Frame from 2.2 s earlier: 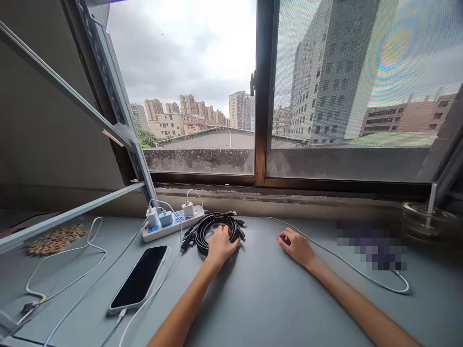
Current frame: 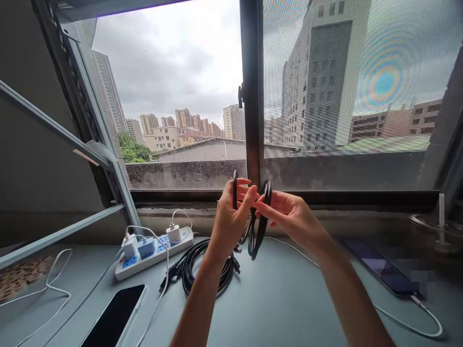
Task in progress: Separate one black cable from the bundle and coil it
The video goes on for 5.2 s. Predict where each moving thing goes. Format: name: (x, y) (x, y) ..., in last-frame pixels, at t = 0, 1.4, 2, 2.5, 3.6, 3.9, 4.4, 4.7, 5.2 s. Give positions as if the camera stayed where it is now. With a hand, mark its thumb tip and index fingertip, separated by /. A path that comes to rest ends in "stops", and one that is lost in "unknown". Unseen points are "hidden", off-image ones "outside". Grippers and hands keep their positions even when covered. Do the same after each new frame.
black cable: (255, 214) (260, 214) (263, 203) (274, 281) (248, 225) (226, 230) (245, 224) (269, 226) (271, 245)
left hand: (254, 187)/(251, 186) (213, 183)/(217, 188) (199, 174)/(203, 171) (283, 219)/(278, 199) (222, 190)/(220, 176) (189, 188)/(180, 184) (186, 180)/(188, 177) (218, 185)/(222, 204) (267, 209)/(269, 223)
right hand: (257, 204)/(252, 207) (324, 173)/(306, 177) (308, 187)/(293, 177) (261, 220)/(254, 213) (274, 196)/(267, 211) (323, 182)/(323, 194) (326, 174)/(302, 168) (314, 177)/(292, 186) (266, 232)/(258, 208)

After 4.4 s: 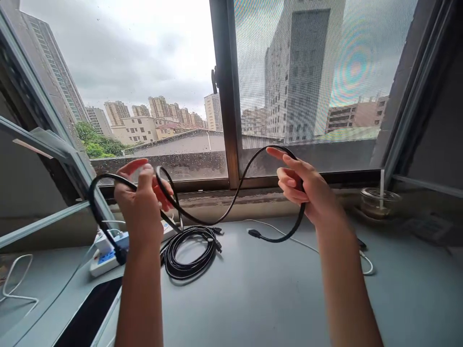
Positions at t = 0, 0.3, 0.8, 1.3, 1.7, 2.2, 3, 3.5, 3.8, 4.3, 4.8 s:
black cable: (213, 204) (234, 204) (236, 219) (234, 207) (252, 223) (253, 203) (241, 197) (258, 198) (244, 203) (240, 180) (238, 197)
left hand: (151, 168)/(154, 165) (186, 171)/(190, 188) (230, 188)/(234, 201) (195, 169)/(203, 191) (231, 180)/(221, 214) (244, 187)/(231, 164) (215, 179)/(201, 207) (249, 201)/(251, 221) unknown
right hand: (281, 155)/(265, 152) (270, 157)/(256, 168) (231, 209)/(226, 190) (259, 160)/(246, 167) (244, 194)/(235, 182) (253, 181)/(251, 161) (241, 182)/(249, 161) (255, 180)/(249, 157) (238, 201)/(225, 178) (265, 165)/(264, 154) (254, 172)/(247, 160)

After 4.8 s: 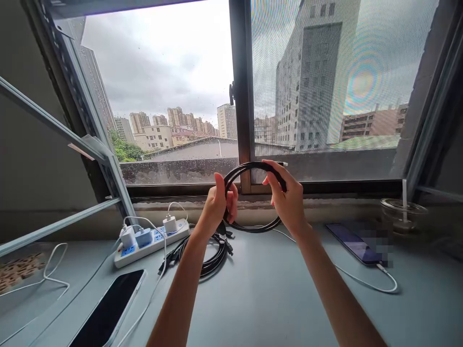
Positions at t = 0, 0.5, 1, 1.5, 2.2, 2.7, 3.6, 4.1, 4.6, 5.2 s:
black cable: (253, 197) (262, 205) (256, 210) (248, 214) (248, 214) (251, 219) (260, 217) (254, 202) (250, 205) (255, 228)
left hand: (220, 171)/(237, 198) (238, 175)/(236, 202) (243, 173)/(238, 189) (240, 179)/(223, 200) (254, 190)/(243, 199) (242, 179)/(243, 203) (253, 185)/(256, 197) (249, 197)/(257, 209) (240, 205)/(245, 212) unknown
right hand: (268, 174)/(262, 163) (273, 177)/(263, 168) (268, 176)/(285, 146) (266, 179)/(271, 155) (264, 182)/(275, 187) (265, 180)/(261, 201) (269, 177)/(271, 173) (284, 170)/(291, 170) (270, 179)/(275, 177) (264, 217)/(267, 217)

